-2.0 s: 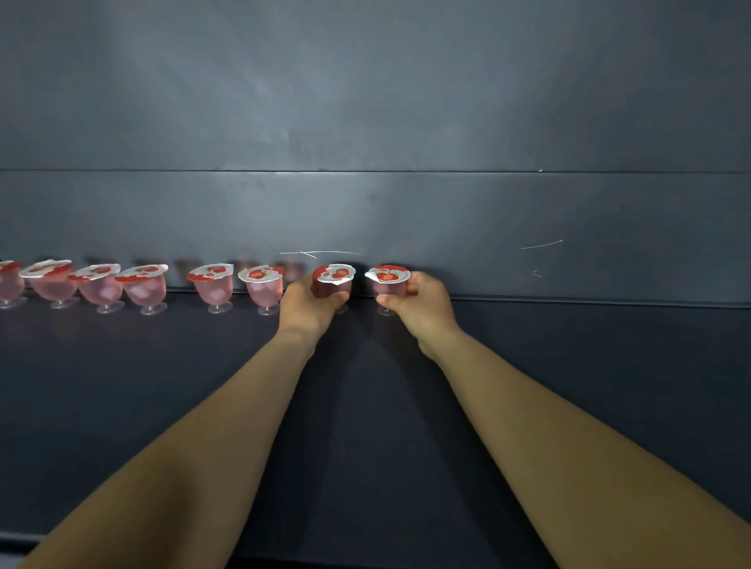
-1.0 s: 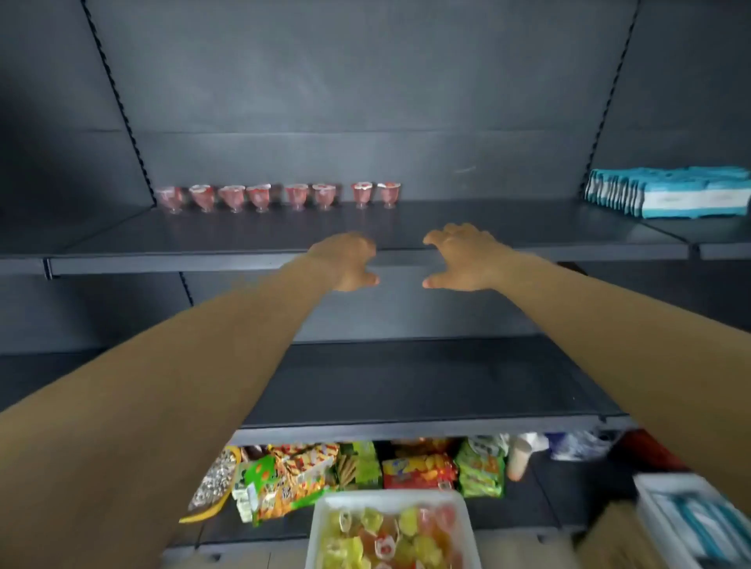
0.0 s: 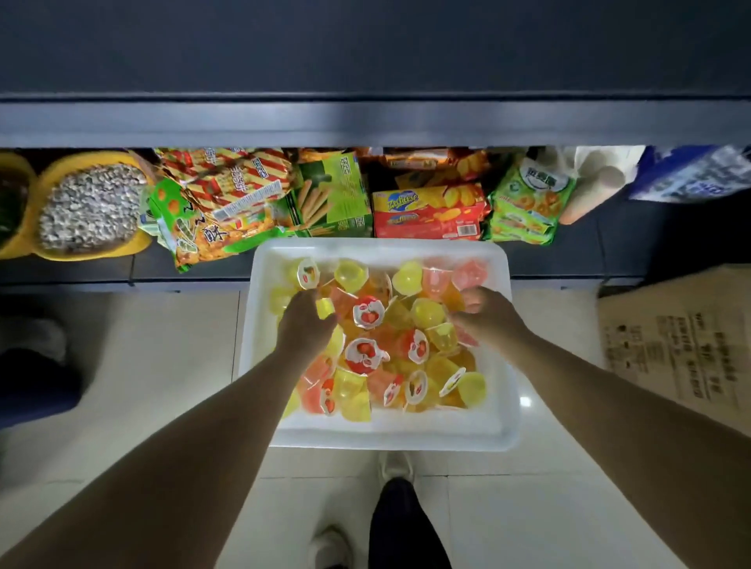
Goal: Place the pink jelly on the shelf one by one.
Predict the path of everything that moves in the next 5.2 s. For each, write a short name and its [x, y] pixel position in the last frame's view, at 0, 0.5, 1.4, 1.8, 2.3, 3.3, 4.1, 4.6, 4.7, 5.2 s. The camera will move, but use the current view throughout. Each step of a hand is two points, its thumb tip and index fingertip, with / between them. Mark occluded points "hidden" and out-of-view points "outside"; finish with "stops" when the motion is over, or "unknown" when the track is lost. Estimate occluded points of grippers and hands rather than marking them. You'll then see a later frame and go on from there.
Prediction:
pink jelly cup: [340, 300] [341, 293] [347, 271] hidden hidden hidden hidden hidden hidden hidden
pink jelly cup: [437, 279] [437, 275] [531, 260] hidden hidden hidden hidden hidden hidden hidden
left hand: [338, 311]/[318, 290] [359, 299]/[326, 294] [385, 311]/[350, 250] unknown
right hand: [442, 311]/[459, 291] [421, 272]/[448, 271] [475, 285]/[509, 244] unknown

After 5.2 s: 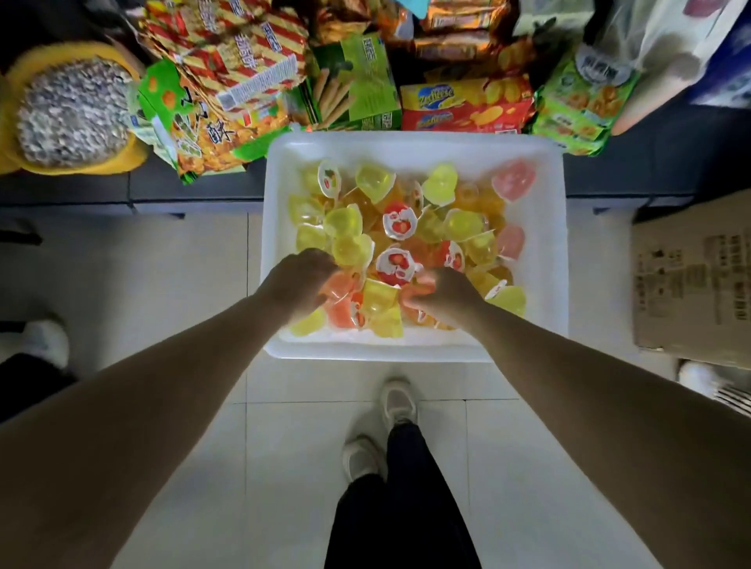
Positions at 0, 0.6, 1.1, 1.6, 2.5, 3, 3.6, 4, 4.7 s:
pink jelly cup: [339, 285] [336, 291] [327, 276] hidden hidden hidden hidden hidden hidden
pink jelly cup: [417, 298] [419, 313] [448, 291] hidden hidden hidden hidden hidden hidden
left hand: [332, 292]/[345, 261] [332, 303]/[335, 267] [344, 292]/[324, 263] unknown
right hand: [404, 298]/[416, 286] [407, 322]/[412, 299] [443, 284]/[450, 283] unknown

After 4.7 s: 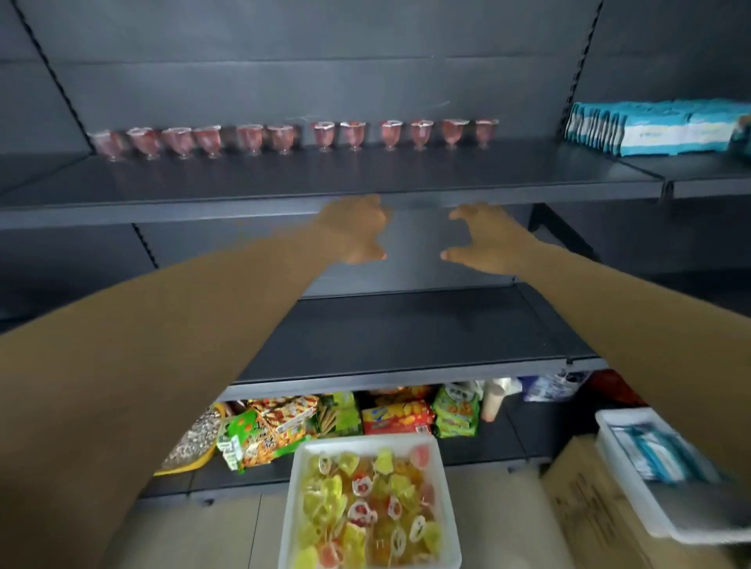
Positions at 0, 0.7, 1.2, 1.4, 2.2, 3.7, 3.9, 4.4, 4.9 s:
pink jelly cup: [361, 485] [361, 485] [360, 486] [361, 487] [367, 475] [448, 272] [490, 175] [534, 124] [520, 122]
pink jelly cup: [419, 456] [419, 456] [416, 458] [416, 461] [413, 464] [517, 254] [561, 170] [566, 119] [540, 126]
left hand: [383, 250]/[383, 217] [348, 475]/[345, 452] [351, 490]/[358, 471] [355, 493]/[360, 472] [367, 487]/[364, 470] [471, 269]/[446, 262] [503, 181]/[483, 168] [539, 132]/[531, 123] [524, 126]/[513, 125]
right hand: [441, 253]/[450, 213] [420, 460]/[414, 442] [422, 464]/[412, 456] [424, 464]/[413, 454] [415, 470]/[410, 454] [497, 273]/[508, 245] [543, 183]/[558, 160] [556, 130]/[562, 119] [531, 134]/[539, 126]

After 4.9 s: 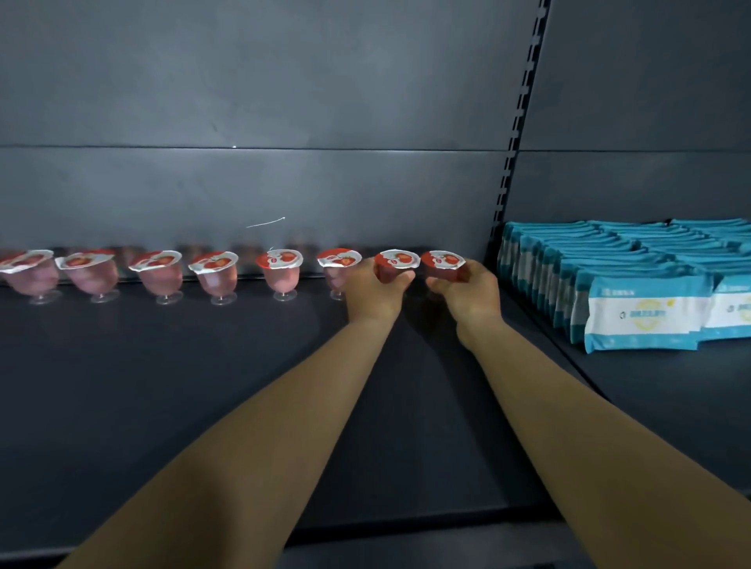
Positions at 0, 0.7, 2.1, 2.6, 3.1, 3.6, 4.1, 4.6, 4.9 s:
left hand: [408, 271]/[394, 264] [305, 339]/[297, 306] outside outside outside outside outside unknown
right hand: [425, 283]/[442, 265] [380, 331]/[401, 307] outside outside outside outside outside unknown

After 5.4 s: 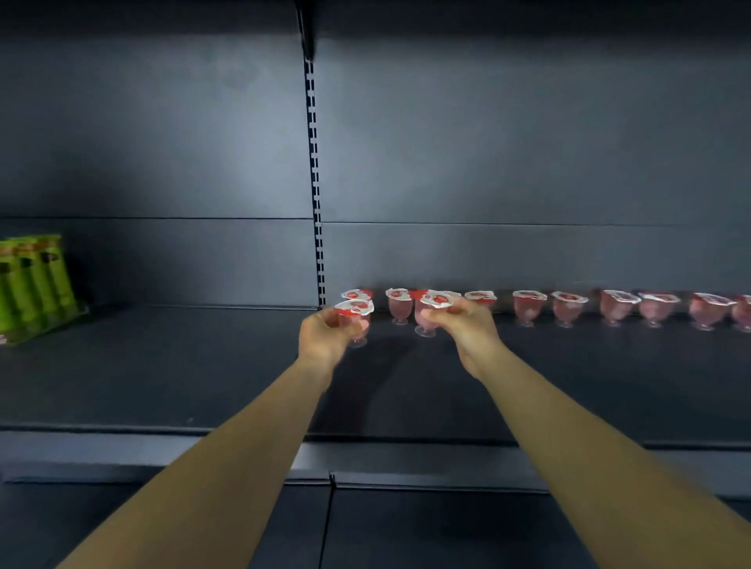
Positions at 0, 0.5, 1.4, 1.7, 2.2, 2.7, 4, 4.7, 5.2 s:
pink jelly cup: [433, 310] [408, 319] stops
left hand: [367, 323]/[359, 311] [364, 326]/[360, 314] [472, 392]/[428, 377] outside/[597, 482] outside outside outside outside outside
right hand: [422, 315]/[425, 299] [402, 329]/[404, 311] [604, 384]/[603, 342] outside outside outside outside outside unknown

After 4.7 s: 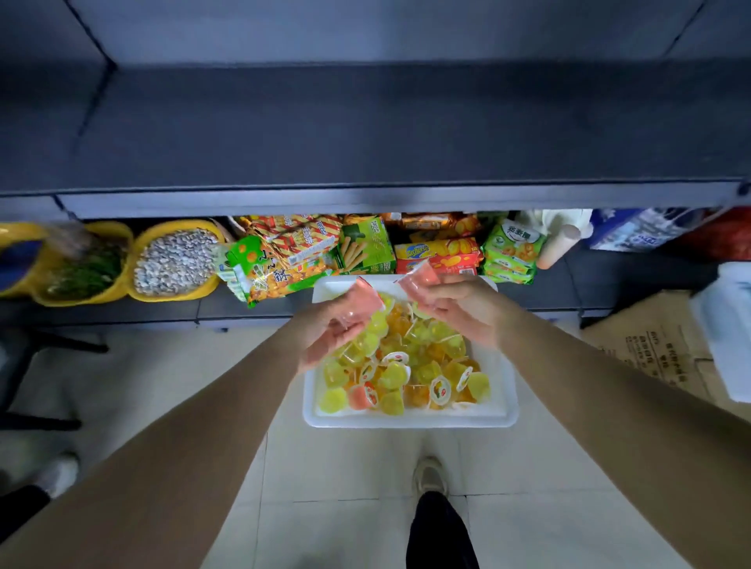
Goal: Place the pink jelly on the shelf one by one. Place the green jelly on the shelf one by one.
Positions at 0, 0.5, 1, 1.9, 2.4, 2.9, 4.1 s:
pink jelly cup: [358, 303] hidden hidden outside outside outside hidden
pink jelly cup: [420, 283] hidden hidden outside outside outside hidden

